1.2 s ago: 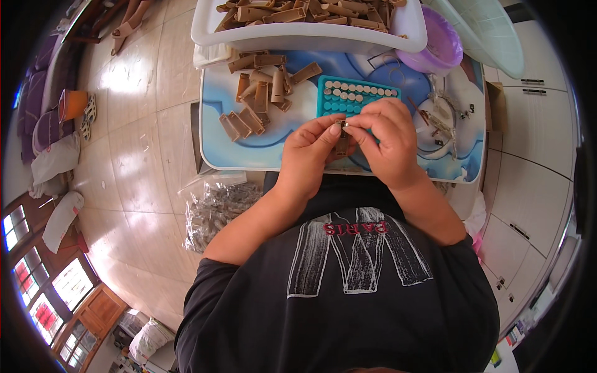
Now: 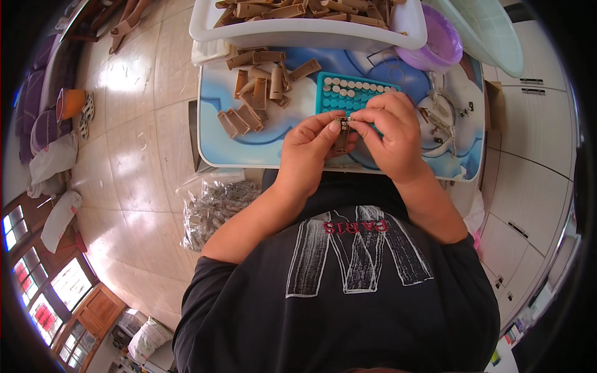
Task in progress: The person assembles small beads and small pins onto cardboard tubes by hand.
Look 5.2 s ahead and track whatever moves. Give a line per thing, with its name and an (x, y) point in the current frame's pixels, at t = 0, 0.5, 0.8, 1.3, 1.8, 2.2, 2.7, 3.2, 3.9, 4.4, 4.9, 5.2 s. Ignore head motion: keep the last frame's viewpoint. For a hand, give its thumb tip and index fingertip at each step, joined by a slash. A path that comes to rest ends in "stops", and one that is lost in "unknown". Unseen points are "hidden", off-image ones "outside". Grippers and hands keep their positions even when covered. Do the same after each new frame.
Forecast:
brown half-tube casing with metal insert: (340, 136) (338, 140) (327, 140) (318, 144) (331, 147) (353, 154) (354, 156) (355, 159) (357, 163) (356, 164) (367, 164) (381, 166)
brown half-tube cover: (304, 70) (304, 70) (304, 70) (357, 81) (412, 99) (417, 146) (400, 160) (401, 150) (369, 165) (366, 164) (370, 161) (380, 162)
left hand: (335, 121)/(343, 114) (335, 125)/(342, 118) (321, 127)/(328, 119) (314, 130)/(324, 125) (325, 130)/(333, 128) (350, 137)/(358, 128) (352, 139)/(360, 132) unknown
right hand: (358, 123)/(363, 117) (351, 133)/(350, 124) (342, 141)/(335, 129) (312, 69)/(302, 60) (407, 106)/(413, 93) (407, 147)/(426, 144) (390, 169)/(417, 141) (404, 170)/(418, 137) (368, 185)/(381, 148) (367, 184)/(379, 148) (369, 183)/(381, 151) (389, 176)/(388, 151)

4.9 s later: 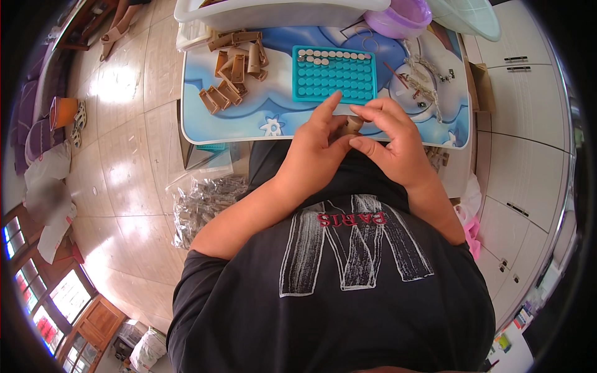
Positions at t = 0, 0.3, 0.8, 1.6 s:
brown half-tube casing with metal insert: (347, 129) (361, 127) (360, 132) (333, 129)
brown half-tube cover: (350, 126) (360, 124) (361, 129) (335, 128)
left hand: (354, 135)/(343, 102) (355, 141)/(348, 115) (354, 132)/(350, 126) (330, 113)/(344, 108)
right hand: (351, 147)/(359, 112) (370, 134)/(367, 112) (372, 122)/(367, 112) (432, 40)/(429, 35)

